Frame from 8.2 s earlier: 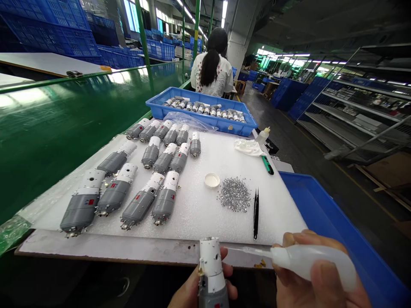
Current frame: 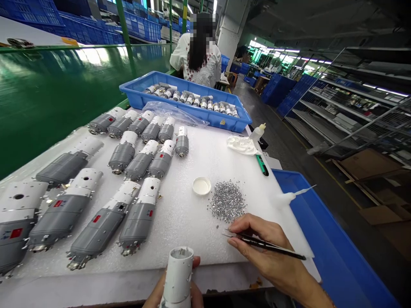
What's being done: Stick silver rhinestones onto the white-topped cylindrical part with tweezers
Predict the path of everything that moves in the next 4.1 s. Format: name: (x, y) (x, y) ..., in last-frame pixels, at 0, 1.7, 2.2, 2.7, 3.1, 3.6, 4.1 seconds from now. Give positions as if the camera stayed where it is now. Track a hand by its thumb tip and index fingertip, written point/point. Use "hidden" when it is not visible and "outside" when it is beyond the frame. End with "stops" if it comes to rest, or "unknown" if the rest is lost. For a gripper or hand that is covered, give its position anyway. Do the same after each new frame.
black tweezers: (266, 246) (243, 263) (252, 264) (243, 286) (244, 291) (253, 288) (255, 287)
right hand: (232, 239)/(232, 237) (228, 229)/(221, 236) (232, 228)/(223, 232) (230, 272)/(211, 266) (230, 272)/(212, 274) (223, 270)/(215, 281) (225, 265)/(216, 280)

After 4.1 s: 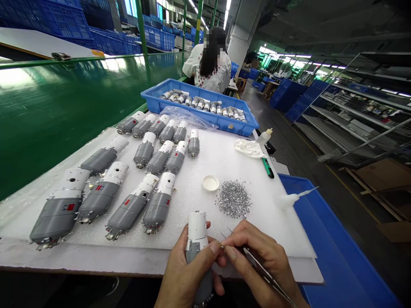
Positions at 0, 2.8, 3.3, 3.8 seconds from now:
white-topped gray cylindrical part: (198, 247) hidden hidden (195, 232)
black tweezers: (257, 266) (263, 243) (251, 244) (264, 232)
right hand: (231, 248)/(224, 258) (237, 225)/(238, 226) (235, 224)/(230, 228) (237, 237)/(243, 241)

